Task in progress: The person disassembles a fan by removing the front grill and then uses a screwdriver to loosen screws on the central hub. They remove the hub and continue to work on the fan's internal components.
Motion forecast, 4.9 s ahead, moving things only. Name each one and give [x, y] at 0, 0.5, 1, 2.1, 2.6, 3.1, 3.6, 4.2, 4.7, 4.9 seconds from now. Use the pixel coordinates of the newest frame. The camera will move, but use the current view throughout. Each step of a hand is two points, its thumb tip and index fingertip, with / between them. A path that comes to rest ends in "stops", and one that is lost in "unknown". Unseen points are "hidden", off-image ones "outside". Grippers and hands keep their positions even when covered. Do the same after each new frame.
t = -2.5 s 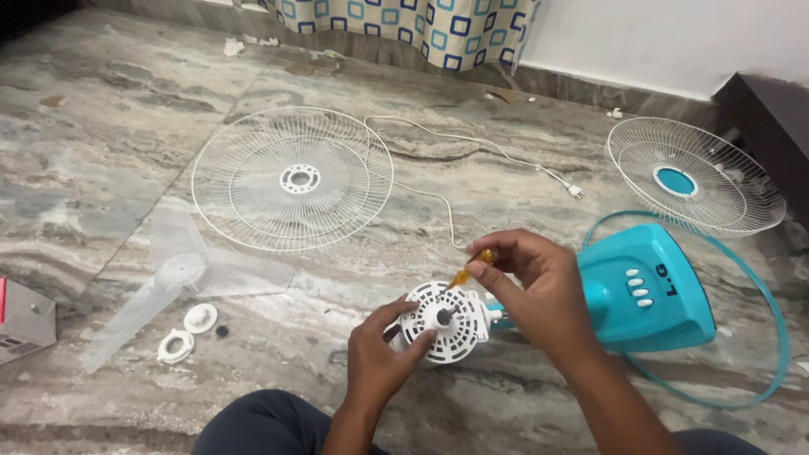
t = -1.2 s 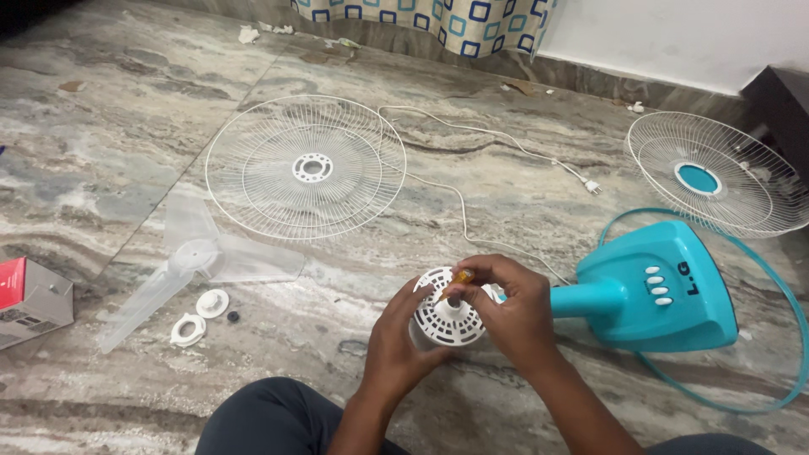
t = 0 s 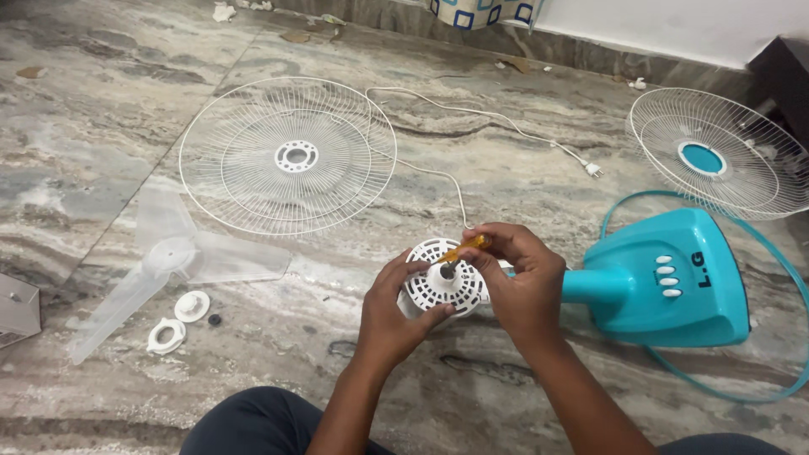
amber-handled screwdriver: [461, 249] [457, 252] [458, 252] [449, 255] [449, 259] [450, 253] [447, 259] [450, 248] [450, 253] [444, 259]
right hand: [465, 252]/[475, 231] [459, 253]/[467, 232] [459, 254]/[465, 232] [447, 259]/[448, 237] [437, 264]/[443, 237] [453, 254]/[455, 226] [448, 259]/[455, 233] [448, 262]/[455, 225] [461, 253]/[447, 223] [454, 255]/[442, 229]

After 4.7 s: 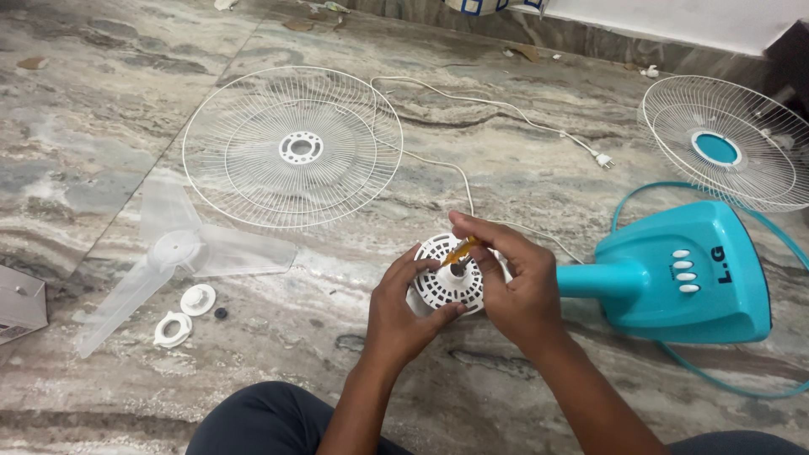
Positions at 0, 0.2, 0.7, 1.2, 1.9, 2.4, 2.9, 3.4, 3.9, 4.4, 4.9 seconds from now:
right hand: [471, 250]/[457, 220] [464, 253]/[452, 226] [450, 260]/[472, 241] [464, 252]/[464, 220] [470, 252]/[470, 214] [472, 247]/[477, 215] [463, 255]/[464, 229] [467, 252]/[464, 228] [463, 257]/[462, 232] stops

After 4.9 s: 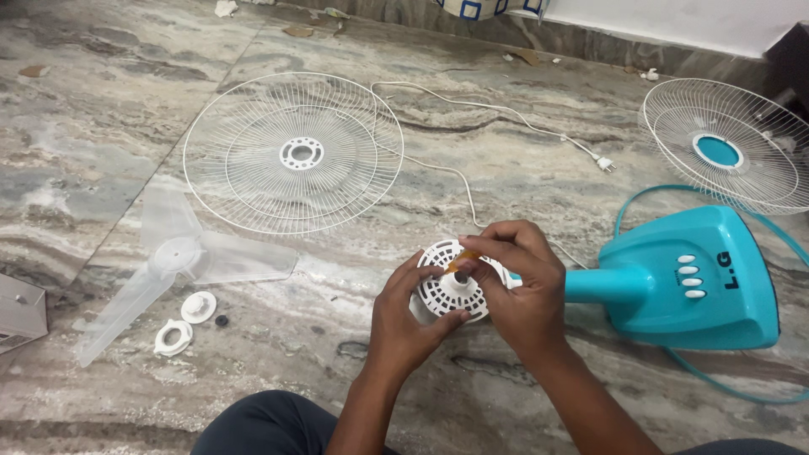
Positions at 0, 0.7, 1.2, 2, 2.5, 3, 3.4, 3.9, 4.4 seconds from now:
right hand: [461, 263]/[462, 236] [467, 258]/[464, 237] [460, 263]/[464, 239] [482, 249]/[474, 226] [458, 268]/[460, 242] [454, 272]/[461, 237] [475, 251]/[467, 227] [487, 245]/[472, 229] [483, 250]/[471, 230]

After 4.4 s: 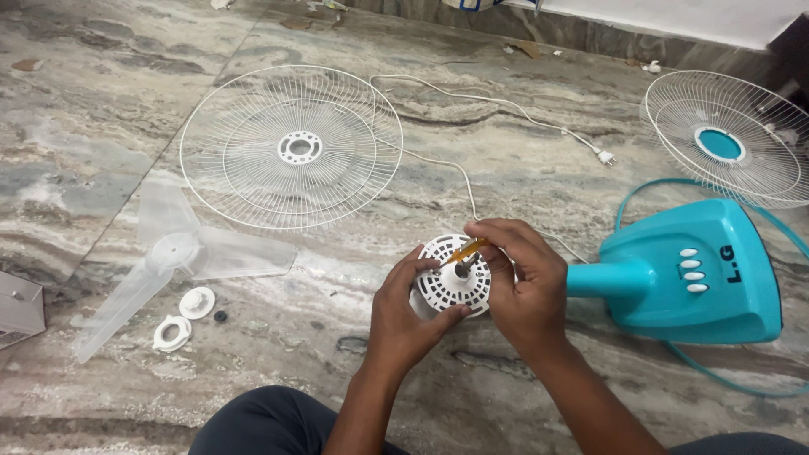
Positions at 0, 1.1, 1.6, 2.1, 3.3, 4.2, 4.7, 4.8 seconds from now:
amber-handled screwdriver: [465, 252] [467, 250] [466, 247] [462, 246] [460, 255] [469, 245] [481, 237] [500, 231]
left hand: [467, 312]/[436, 267] [453, 295]/[434, 269] [437, 280]/[430, 270] [435, 274]/[426, 270] [444, 279]/[427, 266] [441, 273]/[421, 271] [433, 272]/[419, 268] [435, 272]/[419, 265]
right hand: [484, 245]/[471, 225] [490, 245]/[474, 224] [482, 241]/[474, 221] [476, 240]/[471, 221] [488, 248]/[466, 231] [484, 239]/[478, 219] [499, 231]/[496, 211] [524, 222]/[525, 200]

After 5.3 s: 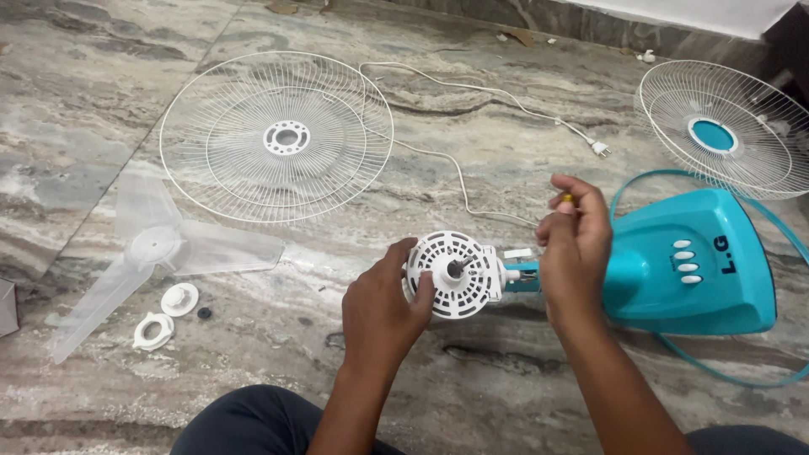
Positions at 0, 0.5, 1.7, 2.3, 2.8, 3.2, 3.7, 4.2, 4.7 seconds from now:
amber-handled screwdriver: [565, 203] [512, 231] [506, 240] [495, 251] [502, 254] [493, 254] [488, 255] stops
teal fan body with white motor housing: [453, 274] [450, 275] [461, 289] stops
left hand: [427, 272]/[412, 242] [430, 278]/[409, 238] [471, 345]/[449, 256] [469, 339]/[448, 261] [471, 341]/[450, 261] [470, 340]/[451, 261] [470, 342]/[450, 262] [469, 345]/[450, 263] [468, 343]/[448, 256]
right hand: [560, 203]/[554, 181] [498, 219]/[508, 205] [503, 240]/[516, 217] [492, 255]/[506, 235] [499, 253]/[509, 236] [483, 260]/[497, 235] [475, 257]/[489, 236] [477, 258]/[488, 237] [482, 252]/[485, 230]

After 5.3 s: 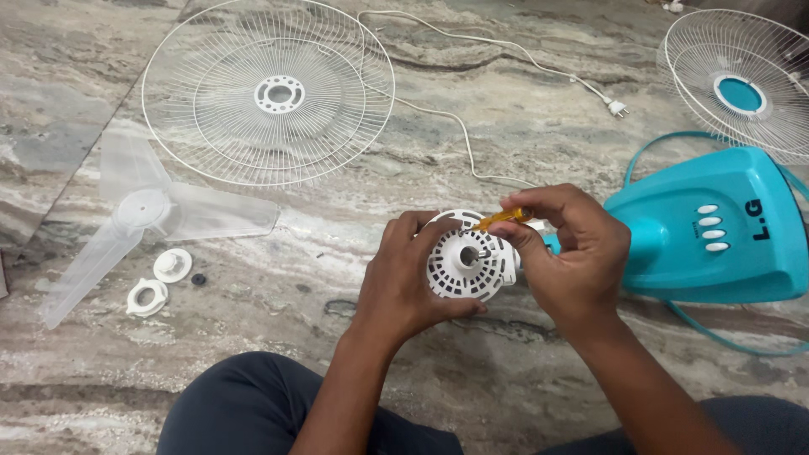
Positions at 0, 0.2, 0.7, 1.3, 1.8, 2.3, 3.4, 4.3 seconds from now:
right hand: [494, 225]/[510, 197] [496, 226]/[506, 200] [481, 233]/[492, 197] [503, 218]/[502, 192] [498, 222]/[513, 195] [489, 229]/[505, 199] [507, 214]/[510, 193] [495, 231]/[501, 201]

